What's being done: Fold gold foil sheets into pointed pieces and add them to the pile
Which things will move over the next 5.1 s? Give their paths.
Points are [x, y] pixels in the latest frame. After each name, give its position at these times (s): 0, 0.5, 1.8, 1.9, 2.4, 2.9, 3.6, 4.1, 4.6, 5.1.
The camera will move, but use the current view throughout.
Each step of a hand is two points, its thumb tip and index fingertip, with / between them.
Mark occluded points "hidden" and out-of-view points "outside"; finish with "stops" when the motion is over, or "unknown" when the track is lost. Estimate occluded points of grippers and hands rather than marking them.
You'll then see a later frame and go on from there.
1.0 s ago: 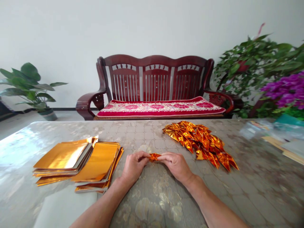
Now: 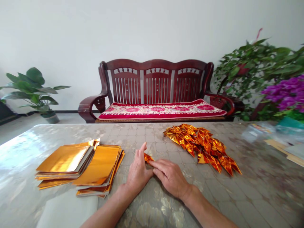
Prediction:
folded gold foil piece: [148, 159] [151, 163] [158, 161] [157, 163] [155, 161] [154, 158] [155, 162] stops
left hand: [150, 167]/[145, 143] [151, 170]/[154, 149] [151, 163]/[157, 160] [152, 164]/[156, 164] [151, 162]/[154, 162] [147, 160]/[152, 160] [151, 161]/[154, 163] [154, 163]/[157, 165] [154, 165]/[157, 167] [153, 165]/[155, 167]
right hand: [154, 169]/[148, 163] [160, 166]/[153, 154] [161, 164]/[160, 164] [160, 164]/[161, 166] [162, 162]/[158, 162] [164, 162]/[159, 157] [160, 164]/[158, 165] stops

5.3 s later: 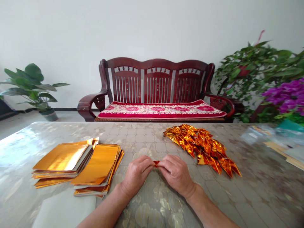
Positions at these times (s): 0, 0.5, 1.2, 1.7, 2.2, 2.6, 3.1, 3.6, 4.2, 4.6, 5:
left hand: [153, 166]/[156, 168] [155, 167]/[157, 169] [153, 166]/[158, 166] [152, 165]/[155, 167] [151, 166]/[155, 170] [149, 162]/[155, 163] [150, 162]/[154, 164] [147, 161]/[152, 164] [147, 160]/[152, 162] [150, 165]/[156, 166] [151, 166]/[158, 169]
right hand: [159, 165]/[159, 167] [161, 164]/[160, 168] [161, 164]/[158, 167] [161, 165]/[155, 165] [160, 166]/[155, 167] [163, 162]/[156, 162] [163, 161]/[157, 163] [164, 161]/[158, 163] [163, 165]/[155, 164] [160, 166]/[157, 160] [160, 163]/[158, 167]

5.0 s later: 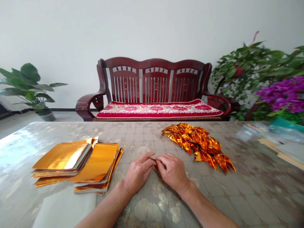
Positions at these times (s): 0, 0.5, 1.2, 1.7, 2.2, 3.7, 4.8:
folded gold foil piece: [155, 165] [156, 163] [153, 155] [154, 154] [155, 156] [154, 155] [152, 157]
left hand: [150, 163]/[156, 166] [150, 163]/[157, 165] [145, 157]/[150, 158] [144, 157]/[149, 157] [145, 159]/[150, 159] [146, 156]/[147, 148] [145, 154]/[143, 143]
right hand: [159, 160]/[156, 164] [159, 156]/[156, 161] [161, 159]/[157, 159] [164, 157]/[160, 150] [165, 157]/[159, 149] [166, 156]/[160, 149] [165, 162]/[155, 152]

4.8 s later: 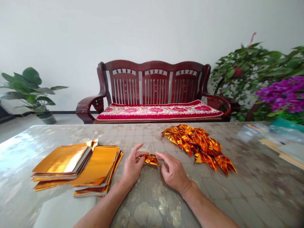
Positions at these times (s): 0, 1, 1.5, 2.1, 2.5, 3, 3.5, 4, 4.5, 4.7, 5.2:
folded gold foil piece: [152, 160] [151, 159] [152, 161] [152, 159] [151, 161] [155, 152] [190, 138] [200, 128] [193, 131] stops
left hand: [145, 156]/[143, 145] [146, 158]/[144, 147] [146, 161]/[145, 149] [145, 157]/[143, 149] [147, 158]/[145, 150] [142, 153]/[139, 146] [144, 158]/[145, 152] [146, 159]/[148, 157] stops
right hand: [165, 164]/[155, 154] [160, 162]/[159, 162] [160, 162]/[158, 162] [160, 164]/[156, 154] [159, 162]/[155, 163] [164, 156]/[161, 156] [194, 139]/[189, 137] [207, 132]/[204, 129] [201, 131]/[196, 128] [200, 131]/[195, 129] [199, 133]/[194, 131]

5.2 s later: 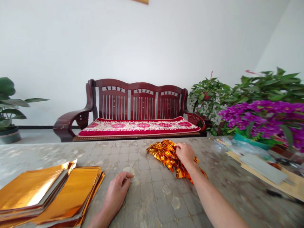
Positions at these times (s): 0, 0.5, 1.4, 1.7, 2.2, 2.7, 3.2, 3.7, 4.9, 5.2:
gold foil sheet with white back: [72, 193] [72, 193] [72, 193] [84, 193] [84, 193] [112, 201] [133, 191] [135, 178] [135, 175] [135, 175]
left hand: [129, 179]/[133, 178] [128, 180]/[133, 179] [98, 165]/[104, 162] [79, 183]/[86, 176] [80, 179]/[83, 184] [108, 185]/[109, 189] [124, 180]/[123, 166] [118, 176]/[123, 173] [126, 186]/[124, 191] [127, 188]/[124, 192]
right hand: [179, 148]/[175, 146] [179, 148]/[175, 144] [141, 179]/[135, 179] [141, 179]/[135, 181] [141, 178]/[135, 181] [138, 178]/[134, 174] [142, 175]/[141, 167] [147, 178]/[141, 179] [143, 181]/[143, 184] [143, 180]/[143, 186]

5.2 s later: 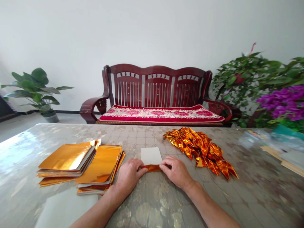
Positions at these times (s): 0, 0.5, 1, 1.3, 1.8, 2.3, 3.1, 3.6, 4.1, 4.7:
left hand: [146, 168]/[143, 171] [146, 169]/[145, 173] [144, 168]/[141, 173] [145, 167]/[140, 172] [145, 167]/[140, 172] [145, 167]/[139, 172] [145, 167]/[140, 171] [145, 166]/[139, 172] [144, 166]/[139, 171] [143, 167]/[144, 161]

